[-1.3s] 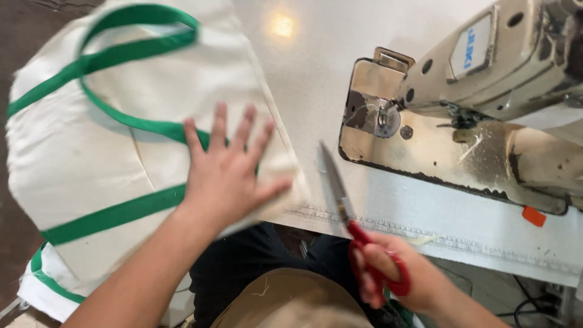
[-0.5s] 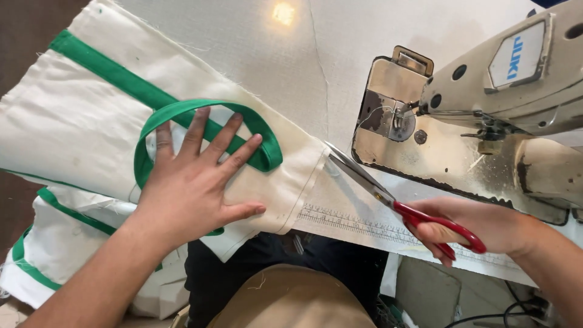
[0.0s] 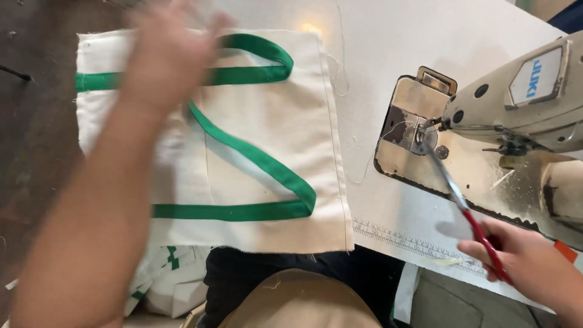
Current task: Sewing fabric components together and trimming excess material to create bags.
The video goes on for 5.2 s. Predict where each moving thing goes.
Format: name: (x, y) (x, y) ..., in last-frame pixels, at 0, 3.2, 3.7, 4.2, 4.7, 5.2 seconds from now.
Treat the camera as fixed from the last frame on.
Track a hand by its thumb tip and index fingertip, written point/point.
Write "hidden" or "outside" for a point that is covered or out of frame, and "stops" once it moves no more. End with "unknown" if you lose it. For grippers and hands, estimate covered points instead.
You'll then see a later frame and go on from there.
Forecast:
white tote bag with green handles: (214, 141) (132, 255) stops
red-handled scissors: (465, 210) hidden hidden (517, 191) (501, 173) (501, 173)
large white fabric panel: hidden (64, 222) (123, 283) (245, 92) (237, 93) (297, 137)
left hand: (225, 25)/(179, 30) (42, 250)/(46, 242) (93, 256)/(100, 274) (236, 118)/(234, 121) (248, 133)/(229, 79) (303, 142)/(288, 88)
right hand: (458, 243)/(465, 249) (425, 172)/(449, 177) unknown

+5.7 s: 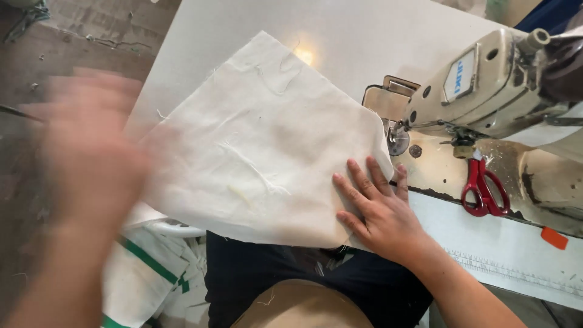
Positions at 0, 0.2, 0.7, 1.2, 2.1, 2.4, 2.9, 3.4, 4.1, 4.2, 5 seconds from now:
large white fabric panel: (264, 150) (262, 147) (265, 153) (201, 109) (260, 164) (246, 272) (249, 161) (264, 177) (290, 188) (294, 189) (268, 181)
left hand: (155, 145)/(131, 124) (224, 199)/(233, 159) (286, 132)/(301, 103) (219, 115)/(184, 97) (190, 200)/(186, 174) (126, 227)/(127, 235) (210, 198)/(198, 165) (341, 158)/(331, 148) (330, 140)/(326, 133) (328, 126)/(325, 122) (388, 201)/(384, 194)
right hand: (340, 212)/(337, 172) (339, 213)/(335, 171) (343, 216)/(338, 175) (304, 179)/(305, 142) (336, 188)/(337, 185) (368, 215)/(377, 219) (334, 220)/(326, 207) (346, 225)/(377, 183) (385, 218)/(390, 206) (388, 219)/(393, 211) (386, 205)/(396, 206)

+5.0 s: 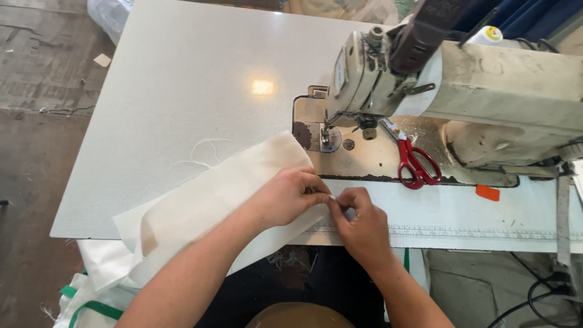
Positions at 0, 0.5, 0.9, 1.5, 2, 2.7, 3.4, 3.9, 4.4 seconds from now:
large white fabric panel: (219, 205) (208, 213) (201, 220) (202, 220) (226, 224) (339, 289) (289, 209) (269, 208) (267, 189)
orange tailor's chalk: (488, 192) (489, 191) (408, 204) (339, 186) (499, 196) stops
left hand: (331, 197)/(328, 192) (324, 203)/(319, 206) (312, 201)/(311, 207) (310, 207)/(310, 208) (238, 176)/(219, 160) outside (244, 203)/(220, 170) (223, 171)/(196, 138) (235, 216)/(225, 184)
right hand: (333, 202)/(342, 201) (492, 201)/(497, 192) (410, 211)/(409, 204) (348, 194)/(349, 187) (442, 180)/(449, 164) (390, 300)/(371, 282) (343, 210)/(357, 174) (326, 178)/(338, 138) (389, 227)/(389, 211)

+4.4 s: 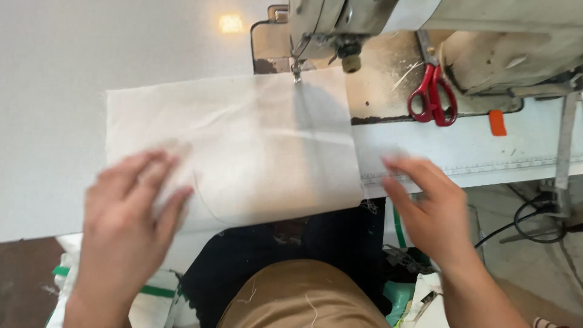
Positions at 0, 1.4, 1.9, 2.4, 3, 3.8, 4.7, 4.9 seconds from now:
small white fabric scrap: hidden hidden outside outside outside (532, 303) (354, 218) (349, 200)
left hand: (193, 192)/(173, 154) (200, 221)/(188, 181) unknown
right hand: (380, 179)/(379, 161) (399, 245)/(391, 244) outside outside (547, 316)/outside outside (420, 173)/(418, 172) (429, 176)/(417, 175)

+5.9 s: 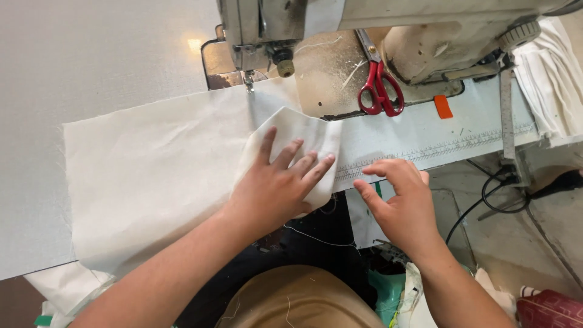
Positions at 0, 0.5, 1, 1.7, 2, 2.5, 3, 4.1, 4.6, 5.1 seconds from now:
small white fabric scrap: (293, 155) (332, 217) (261, 208) (246, 229) (238, 206) (223, 201) (188, 229) (190, 208) (204, 200) (207, 203)
left hand: (304, 211)/(330, 157) (334, 238)/(322, 220) (233, 199)/(237, 199) (234, 210)/(222, 215) (203, 200)/(197, 202) (175, 221)/(163, 219) (124, 246)/(104, 239) (123, 213)/(112, 213) (144, 204)/(139, 209) (151, 203)/(143, 200)
right hand: (356, 183)/(362, 174) (359, 276)/(350, 170) (294, 199)/(306, 145) (246, 211)/(249, 208) (289, 203)/(282, 192) (264, 205)/(280, 149) (242, 204)/(212, 168) (242, 173)/(238, 176) (260, 156)/(260, 164) (254, 181)/(245, 180)

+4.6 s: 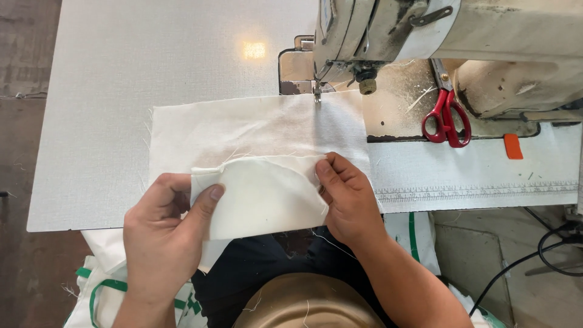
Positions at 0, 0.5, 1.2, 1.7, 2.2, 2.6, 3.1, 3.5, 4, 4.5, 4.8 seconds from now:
small white fabric scrap: (262, 196) (265, 199) (261, 199) (269, 193) (269, 197) (273, 200) (276, 200) (307, 204) (317, 194) (317, 185) (308, 189)
left hand: (217, 190)/(211, 193) (223, 190)/(216, 186) (218, 181)/(210, 178) (225, 180)/(207, 153) (234, 181)/(206, 152) (231, 191)/(207, 149) (233, 191)/(205, 151) (324, 182)/(321, 180) (311, 156)/(310, 160) (292, 154)/(294, 157) (283, 148)/(283, 147)
right hand: (321, 164)/(319, 172) (311, 187)/(302, 184) (303, 225)/(303, 164) (331, 167)/(317, 169) (355, 174)/(318, 167) (321, 180)/(328, 170) (329, 167)/(327, 167) (321, 180)/(313, 182) (341, 192)/(350, 181) (365, 181)/(364, 168) (358, 172)/(358, 166)

